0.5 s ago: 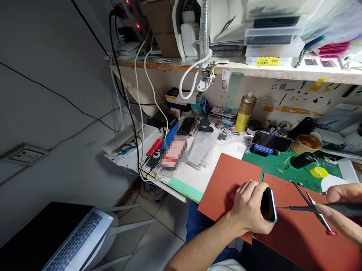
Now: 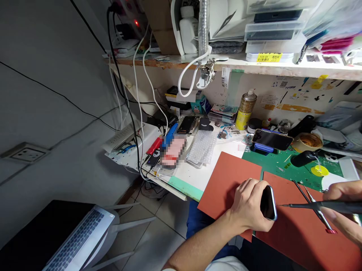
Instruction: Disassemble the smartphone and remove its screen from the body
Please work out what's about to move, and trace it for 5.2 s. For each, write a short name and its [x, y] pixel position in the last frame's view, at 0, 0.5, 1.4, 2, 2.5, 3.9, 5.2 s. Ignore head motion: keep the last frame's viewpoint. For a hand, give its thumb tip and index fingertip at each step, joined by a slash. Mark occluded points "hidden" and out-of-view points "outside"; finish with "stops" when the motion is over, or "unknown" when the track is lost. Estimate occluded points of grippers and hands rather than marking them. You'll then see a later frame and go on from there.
black smartphone with light blue frame: [269, 203] [264, 200] [265, 198] [265, 199] [266, 198] [266, 198] [262, 196]
dark gray precision screwdriver: hidden [331, 201] [358, 206] [361, 207] outside outside [351, 219]
left hand: [270, 212]/[270, 188] [266, 207]/[269, 185] [264, 199]/[269, 182] [266, 200]/[269, 182] [265, 201]/[271, 183] [265, 201]/[272, 183] [261, 195]/[268, 181]

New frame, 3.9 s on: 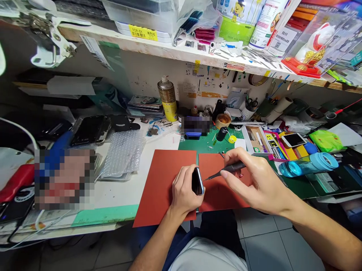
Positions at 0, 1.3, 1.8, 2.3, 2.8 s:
dark gray precision screwdriver: [227, 170] [245, 168] [242, 167] [243, 170] [243, 170]
right hand: [223, 172]/[225, 169] [246, 168]/[246, 170] [238, 170]/[235, 174] [207, 180]/[209, 189] [215, 152]/[214, 157]

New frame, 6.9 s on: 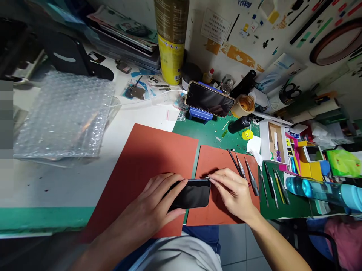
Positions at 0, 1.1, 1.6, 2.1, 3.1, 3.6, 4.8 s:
left hand: [182, 203]/[186, 183] [179, 205]/[188, 185] [182, 207]/[188, 183] [182, 207]/[187, 184] [182, 205]/[185, 190] stops
right hand: [215, 181]/[206, 178] [221, 183]/[213, 181] [217, 183]/[204, 178] [218, 183]/[204, 179] [211, 178]/[201, 179] [217, 189]/[202, 181] [209, 177]/[198, 183]

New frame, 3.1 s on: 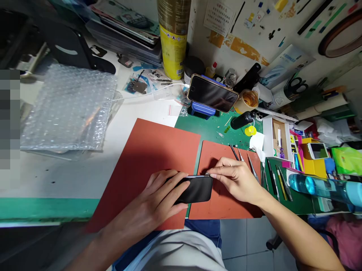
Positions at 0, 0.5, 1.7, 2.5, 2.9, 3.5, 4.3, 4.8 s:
small thin metal pry blade: [207, 175] [206, 176] [206, 174] [204, 177] [206, 176] [207, 180] [205, 180] [207, 184]
left hand: [185, 199]/[187, 184] [184, 200]/[189, 186] [185, 202]/[189, 185] [183, 202]/[187, 191] [183, 203]/[186, 192] [184, 202]/[184, 192] [183, 204]/[183, 192] [182, 203]/[188, 189]
right hand: [213, 173]/[203, 174] [219, 183]/[204, 176] [211, 172]/[200, 177] [215, 185]/[203, 178] [218, 178]/[203, 178] [219, 184]/[205, 182] [220, 182]/[203, 182] [213, 182]/[204, 188]

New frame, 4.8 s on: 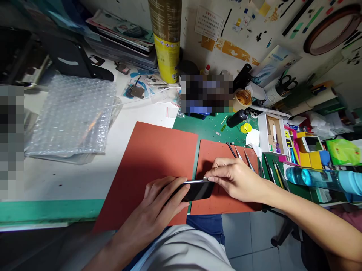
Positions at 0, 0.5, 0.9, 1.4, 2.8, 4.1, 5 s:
black smartphone with light blue frame: [191, 190] [191, 193] [183, 193] [183, 196] [186, 195] [188, 199] [161, 223]
small thin metal pry blade: [206, 180] [208, 186] [209, 190] [209, 193] [219, 193] [222, 197] [176, 212]
left hand: [183, 199]/[188, 186] [191, 200]/[197, 192] [189, 203]/[201, 196] [187, 206]/[201, 198] [197, 201]/[204, 197] [203, 201]/[201, 197] [183, 209]/[166, 220]
right hand: [211, 177]/[203, 183] [212, 182]/[206, 191] [214, 186]/[208, 198] [226, 195]/[210, 198] [225, 193]/[216, 194] [224, 198]/[216, 198] [184, 212]/[173, 225]

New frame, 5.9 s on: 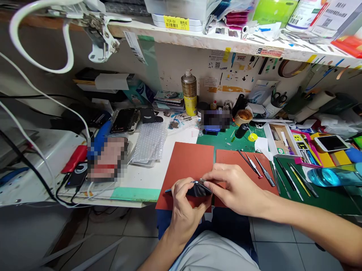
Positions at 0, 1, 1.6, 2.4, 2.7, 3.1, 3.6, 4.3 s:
left hand: [206, 190]/[194, 184] [203, 188]/[190, 182] [202, 195]/[190, 183] [195, 189]/[192, 183] stops
right hand: [208, 184]/[201, 188] [210, 194]/[202, 187] [203, 187]/[196, 191] [203, 186]/[194, 188] [207, 196]/[197, 195] [205, 195]/[196, 194] [206, 202]/[195, 191] [202, 184]/[198, 190]

